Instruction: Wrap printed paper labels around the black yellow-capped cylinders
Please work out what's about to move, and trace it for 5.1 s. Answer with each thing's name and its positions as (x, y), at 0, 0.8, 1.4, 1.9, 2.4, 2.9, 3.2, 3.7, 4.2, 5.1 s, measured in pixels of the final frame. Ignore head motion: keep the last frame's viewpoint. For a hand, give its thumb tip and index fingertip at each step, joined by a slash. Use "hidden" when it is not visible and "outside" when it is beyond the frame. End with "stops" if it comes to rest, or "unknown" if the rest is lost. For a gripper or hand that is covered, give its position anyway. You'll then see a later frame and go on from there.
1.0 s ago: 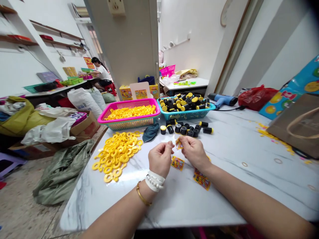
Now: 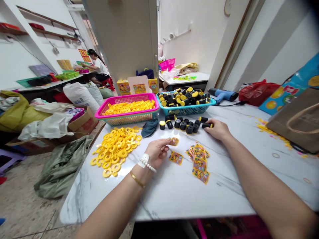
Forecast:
black yellow-capped cylinder: (207, 125) (178, 136) (179, 133) (178, 140) (178, 137) (176, 136) (176, 137) (182, 130) (176, 136) (175, 139)
yellow printed label: (174, 141) (169, 137) (170, 137) (170, 140) (169, 138) (167, 137) (167, 138) (169, 137) (167, 137) (166, 139)
left hand: (173, 139)/(171, 141) (168, 136)/(167, 137) (168, 136)/(167, 137) (168, 137)/(166, 139) (167, 134)/(167, 138) (163, 135)/(164, 136) (164, 136)/(165, 137) (165, 136)/(166, 137) (164, 136)/(164, 136) (173, 139)/(173, 135)
right hand: (205, 128)/(206, 125) (178, 139)/(177, 134) (178, 136)/(179, 132) (178, 144)/(180, 139) (177, 141)/(179, 136) (176, 140)/(176, 133) (177, 140)/(176, 135) (181, 133)/(182, 127) (176, 138)/(176, 133) (177, 143)/(174, 133)

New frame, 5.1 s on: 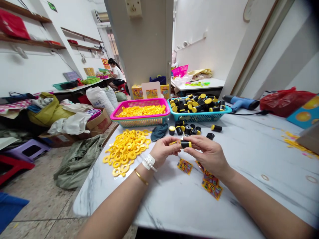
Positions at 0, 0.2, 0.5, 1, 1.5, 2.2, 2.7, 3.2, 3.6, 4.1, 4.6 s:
black yellow-capped cylinder: (185, 145) (182, 148) (180, 146) (181, 145) (178, 147) (179, 144) (179, 146) (179, 151) (182, 150) (182, 154) (183, 149)
yellow printed label: (175, 144) (178, 147) (176, 145) (178, 144) (176, 146) (176, 144) (177, 145) (178, 150) (181, 150) (181, 153) (182, 148)
left hand: (183, 145)/(182, 141) (185, 149)/(185, 144) (184, 145)/(182, 144) (187, 149)/(183, 144) (182, 144)/(181, 148) (184, 144)/(182, 146) (182, 142)/(179, 147) (180, 138)/(184, 152) (181, 140)/(185, 154) (181, 140)/(184, 154) (179, 139)/(180, 150)
right hand: (186, 149)/(184, 138) (183, 152)/(179, 140) (184, 151)/(180, 139) (184, 149)/(184, 144) (184, 153)/(183, 148) (182, 149)/(182, 146) (181, 151)/(183, 145) (184, 151)/(182, 145) (186, 151)/(185, 148) (184, 155)/(182, 152) (185, 153)/(182, 145)

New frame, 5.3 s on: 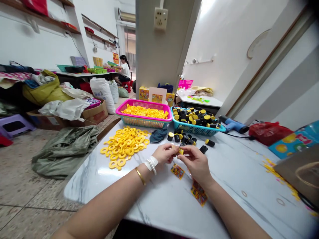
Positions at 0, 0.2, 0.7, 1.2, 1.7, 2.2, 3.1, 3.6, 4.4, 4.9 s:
black yellow-capped cylinder: (179, 151) (181, 152) (193, 170) outside hidden hidden hidden hidden hidden hidden
black yellow-capped cylinder: (203, 149) (203, 149) (203, 149) (203, 149) (206, 147) (204, 157) stops
yellow printed label: (178, 151) (179, 151) (193, 169) outside hidden hidden hidden hidden hidden hidden
yellow printed label: (177, 171) (177, 171) (177, 171) (177, 171) (177, 171) (182, 173) (179, 149) (186, 159) (198, 176) (186, 155)
left hand: (181, 147)/(179, 152) (184, 151)/(183, 151) (192, 165)/(189, 170) (190, 169)/(187, 171) (184, 164)/(183, 167) (182, 171)/(180, 171) (182, 150)/(176, 150) unknown
right hand: (179, 156)/(181, 150) (182, 153)/(181, 149) (197, 173)/(194, 172) outside (202, 149)/(203, 145) (217, 169)/(214, 168) (180, 155)/(179, 156) (148, 176)/(147, 179) outside (184, 159)/(181, 164)

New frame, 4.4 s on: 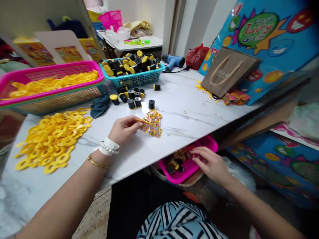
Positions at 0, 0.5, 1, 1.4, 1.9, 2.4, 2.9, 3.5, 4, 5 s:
black yellow-capped cylinder: (152, 104) (152, 104) (152, 104) hidden hidden hidden hidden (159, 95) (150, 98) (117, 107)
yellow printed label: (143, 125) (126, 114) (138, 109) (125, 113) (120, 114) (119, 111) (120, 109) (123, 117) (114, 114) (115, 112)
right hand: (196, 157)/(193, 155) (125, 119)/(126, 124) (133, 114)/(135, 119) (122, 113)/(128, 119) (120, 103)/(121, 107) (120, 105)/(124, 114) (125, 104)/(127, 110) (158, 100)/(158, 98) unknown

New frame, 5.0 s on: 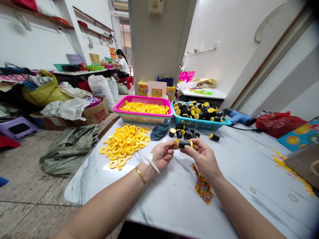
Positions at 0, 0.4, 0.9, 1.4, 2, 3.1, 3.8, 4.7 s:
black yellow-capped cylinder: (185, 144) (187, 143) (187, 145) (186, 147) (186, 150) (189, 145) (178, 150) (179, 145)
left hand: (174, 142)/(174, 142) (174, 142)/(176, 142) (178, 143)/(178, 145) (174, 142)/(176, 143) (173, 142)/(174, 143) (180, 142)/(175, 139) (180, 143)/(180, 147) (181, 146)/(178, 146)
right hand: (186, 145)/(188, 143) (187, 146)/(189, 142) (185, 147)/(190, 144) (185, 151)/(188, 144) (186, 153)/(185, 146) (186, 150)/(189, 142) (184, 154)/(180, 148) (184, 151)/(182, 143)

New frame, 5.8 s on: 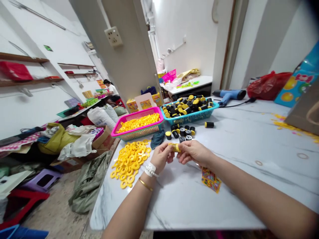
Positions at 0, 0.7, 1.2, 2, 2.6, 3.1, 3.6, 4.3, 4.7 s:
black yellow-capped cylinder: (175, 147) (176, 152) (174, 157) outside hidden hidden hidden hidden hidden
black yellow-capped cylinder: (209, 125) (209, 125) (209, 125) (209, 125) (205, 125) (199, 142) stops
yellow printed label: (174, 147) (175, 151) (172, 155) outside hidden hidden hidden hidden hidden
yellow printed label: hidden hidden hidden hidden hidden (197, 161) (193, 158) (183, 151) (181, 151)
left hand: (174, 145)/(174, 148) (172, 144)/(176, 152) (172, 143)/(172, 151) (195, 165)/(195, 166) (185, 156)/(185, 160) (191, 162)/(191, 165) (189, 156)/(188, 158) (183, 151)/(181, 152) (180, 149)/(178, 153)
right hand: (177, 144)/(177, 149) (177, 151)/(177, 149) (177, 163)/(178, 160) outside (206, 126)/(202, 123) (208, 148)/(206, 144) (192, 155)/(188, 152) (181, 147)/(185, 152) (179, 148)/(180, 150)

